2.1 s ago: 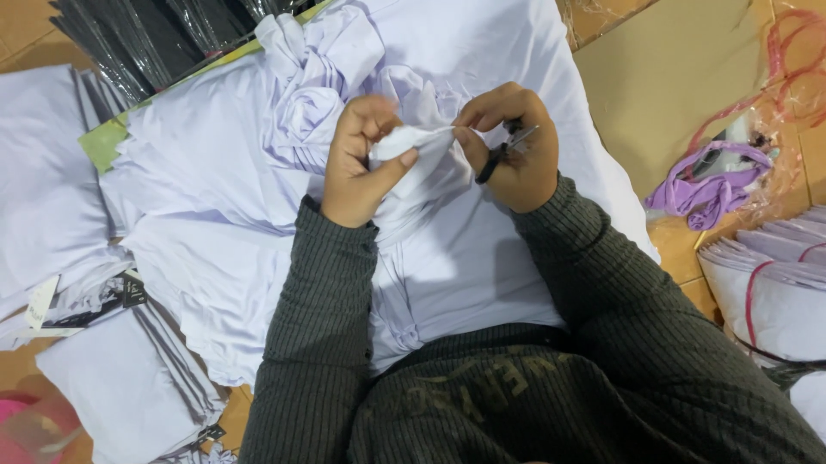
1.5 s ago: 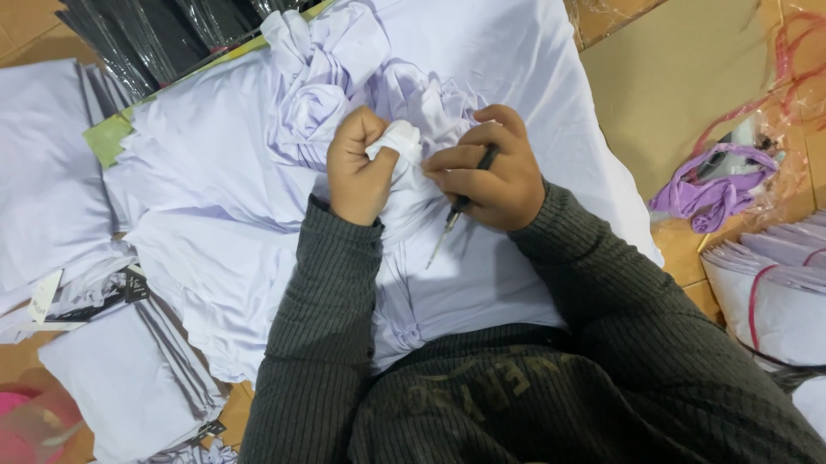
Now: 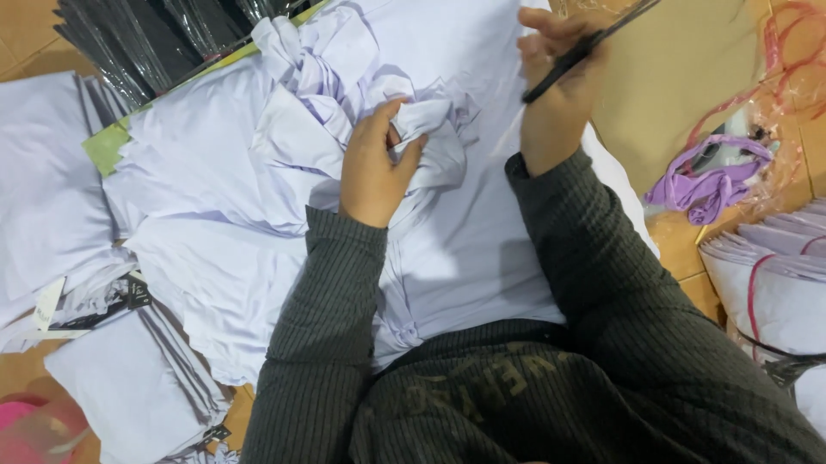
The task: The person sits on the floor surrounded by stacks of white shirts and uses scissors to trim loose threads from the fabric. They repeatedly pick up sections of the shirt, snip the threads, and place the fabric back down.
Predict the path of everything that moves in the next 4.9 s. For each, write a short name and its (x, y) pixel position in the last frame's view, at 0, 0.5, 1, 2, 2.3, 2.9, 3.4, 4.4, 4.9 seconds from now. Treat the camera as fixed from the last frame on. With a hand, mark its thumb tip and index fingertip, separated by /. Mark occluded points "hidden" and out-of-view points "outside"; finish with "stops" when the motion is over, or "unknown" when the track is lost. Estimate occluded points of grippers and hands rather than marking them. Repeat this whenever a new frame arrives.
black-handled scissors: (587, 45) (585, 69) (529, 69) (603, 42) (618, 35) (472, 192) (486, 158) (567, 56) (463, 77)
crumpled white shirt: (423, 142) (425, 139) (430, 141) (429, 139) (427, 141) (405, 134) (424, 139) (414, 132) (423, 127)
left hand: (419, 139)/(406, 101) (427, 146)/(355, 72) (432, 154)/(342, 77) (435, 155)/(360, 71) (412, 137)/(402, 96) (357, 123)/(363, 106) (434, 155)/(418, 103) (392, 133)/(400, 125) (411, 147)/(447, 135)
right hand: (525, 45)/(554, 40) (516, 71)/(518, 52) (540, 77)/(519, 58) (587, 50)/(596, 29) (569, 33)/(595, 17) (484, 201)/(469, 186) (479, 191)/(460, 184) (537, 39)/(570, 24) (441, 100)/(470, 82)

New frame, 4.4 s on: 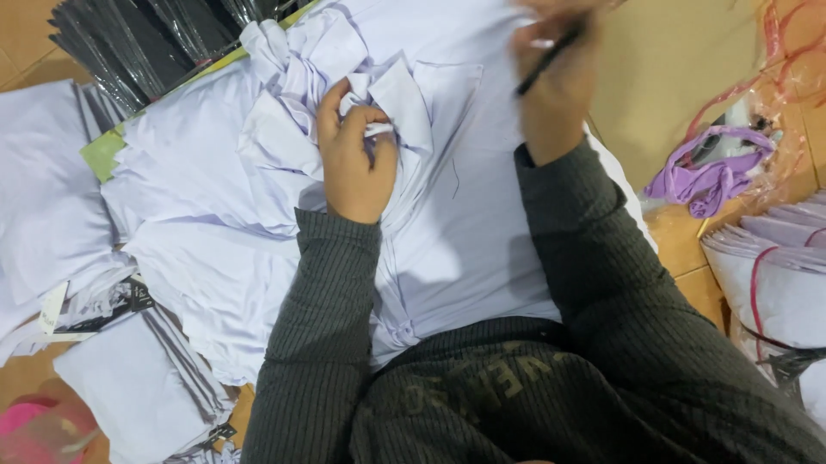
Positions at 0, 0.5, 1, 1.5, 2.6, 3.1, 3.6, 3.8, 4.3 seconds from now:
black-handled scissors: (552, 52) (449, 75) (489, 71) (450, 136) (421, 127) (427, 120) (422, 138) (423, 132) (425, 131)
crumpled white shirt: (403, 131) (411, 127) (419, 132) (409, 142) (387, 142) stops
left hand: (380, 134)/(388, 126) (401, 147)/(436, 133) (414, 135)/(411, 149) (410, 136)/(407, 145) (373, 117)/(377, 115) (381, 119)/(381, 117) (360, 114)/(362, 109) (363, 114)/(364, 108) (372, 118)/(372, 112)
right hand: (522, 35)/(555, 19) (428, 99)/(457, 81) (442, 96)/(467, 81) (422, 123)/(438, 117) (432, 146)/(442, 131) (426, 141)/(442, 131) (422, 166)/(441, 148) stops

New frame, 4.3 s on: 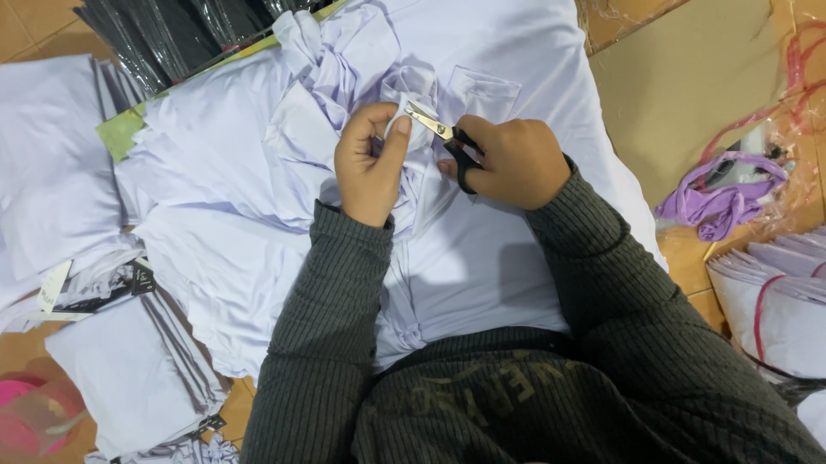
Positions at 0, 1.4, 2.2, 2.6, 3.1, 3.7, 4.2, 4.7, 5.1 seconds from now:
black-handled scissors: (449, 135) (495, 120) (525, 86) (562, 77) (524, 87) (486, 85) (503, 115) (534, 92) (461, 137)
crumpled white shirt: (416, 147) (434, 153) (435, 149) (406, 159) (422, 127) (418, 132) (433, 149) (418, 155) (392, 149)
left hand: (402, 118)/(402, 112) (424, 129)/(425, 129) (410, 125)/(422, 134) (360, 126)/(386, 135) (422, 160)/(463, 137) (443, 146)/(438, 152) (437, 141)/(442, 145) (413, 128)/(420, 144) (380, 118)/(392, 106)
right hand: (448, 167)/(467, 151) (450, 137)/(468, 120) (472, 113)/(495, 107) (515, 92)/(525, 85) (491, 92)/(502, 86) (488, 102)/(501, 81) (459, 126)/(487, 123) (481, 96)/(515, 100) (452, 152)/(480, 139)

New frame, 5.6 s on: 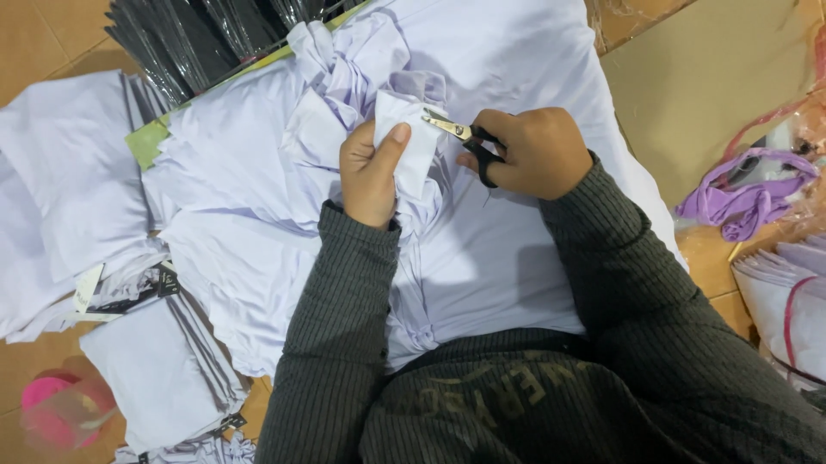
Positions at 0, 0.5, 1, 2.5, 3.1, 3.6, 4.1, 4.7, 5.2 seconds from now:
black-handled scissors: (469, 135) (466, 137) (466, 135) (515, 121) (535, 110) (493, 181) (470, 193) (493, 143) (528, 123)
crumpled white shirt: (410, 150) (415, 150) (422, 151) (439, 159) (437, 155) (433, 154) (430, 154) (440, 157) (446, 162)
left hand: (400, 124)/(402, 141) (409, 123)/(410, 135) (430, 125)/(431, 125) (438, 155)/(436, 165) (428, 142)/(438, 141) (430, 137)/(439, 135) (423, 141)/(437, 124) (444, 149)/(427, 178) (432, 143)/(427, 173)
right hand: (468, 155)/(482, 143) (464, 155)/(479, 141) (467, 152)/(480, 138) (468, 137)/(483, 110) (486, 121)/(510, 81) (456, 160)/(460, 165) (447, 163)/(448, 172) (455, 147)/(488, 131) (472, 128)/(499, 122)

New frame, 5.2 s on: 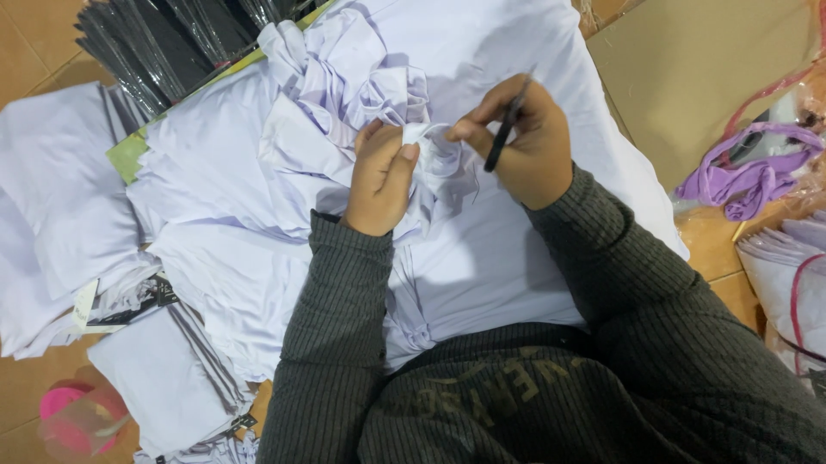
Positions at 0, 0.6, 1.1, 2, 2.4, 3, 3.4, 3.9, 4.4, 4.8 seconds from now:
black-handled scissors: (510, 116) (544, 94) (543, 99) (469, 149) (597, 40) (710, 23) (676, 32) (506, 95) (464, 96) (501, 101)
crumpled white shirt: (429, 160) (419, 161) (409, 156) (410, 163) (408, 163) (407, 158) (404, 156) (415, 157) (416, 151) (435, 154)
left hand: (412, 142)/(410, 172) (400, 141)/(418, 151) (386, 136)/(411, 123) (407, 130)/(381, 121) (407, 131)/(370, 104) (377, 123)/(372, 116) (369, 121)/(349, 81) (387, 129)/(356, 72) (373, 141)/(369, 76) (427, 140)/(428, 94)
right hand: (452, 124)/(480, 117) (484, 90)/(523, 91) (497, 82)/(523, 82) (479, 179)/(481, 153) (581, 47)/(577, 34) (642, 22)/(692, 2) (614, 8)/outside (463, 111)/(484, 81) (447, 128)/(469, 109) (455, 125)/(482, 114)

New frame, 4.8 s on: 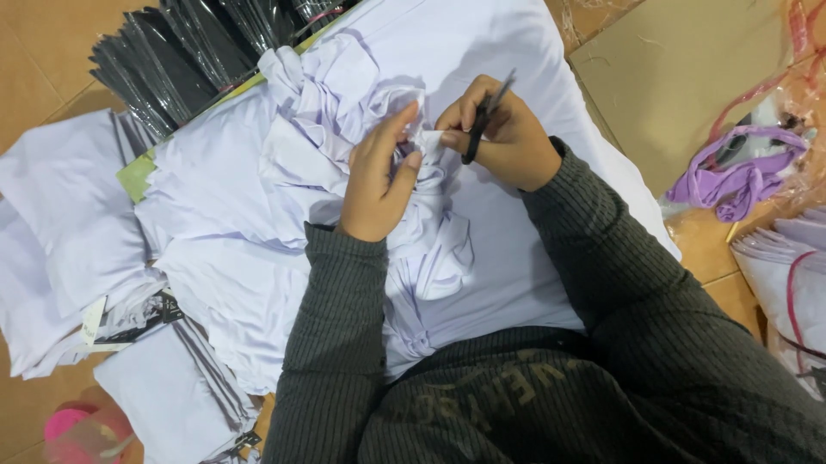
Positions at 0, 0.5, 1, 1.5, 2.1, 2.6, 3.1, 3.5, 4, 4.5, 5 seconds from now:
black-handled scissors: (485, 113) (496, 103) (477, 115) (441, 145) (426, 154) (428, 154) (438, 127) (478, 151) (513, 99) (439, 146) (438, 144)
crumpled white shirt: (426, 165) (417, 167) (416, 169) (391, 160) (395, 165) (396, 166) (398, 163) (412, 165) (404, 163) stops
left hand: (418, 153)/(417, 110) (403, 150)/(414, 147) (407, 156)/(410, 156) (358, 137)/(360, 152) (383, 141)/(383, 155) (383, 141)/(383, 151) (384, 140)/(387, 150) (415, 151)/(414, 156) (389, 144)/(392, 159) (383, 140)/(395, 150) (388, 140)/(397, 149)
right hand: (443, 138)/(468, 127) (447, 137)/(474, 123) (440, 140)/(463, 129) (443, 174)/(455, 147) (438, 185)/(446, 159) (451, 176)/(452, 160) (434, 163)/(455, 143) (427, 157)/(450, 136) (464, 101)/(496, 95) (452, 161)/(461, 146) (454, 159)/(461, 146)

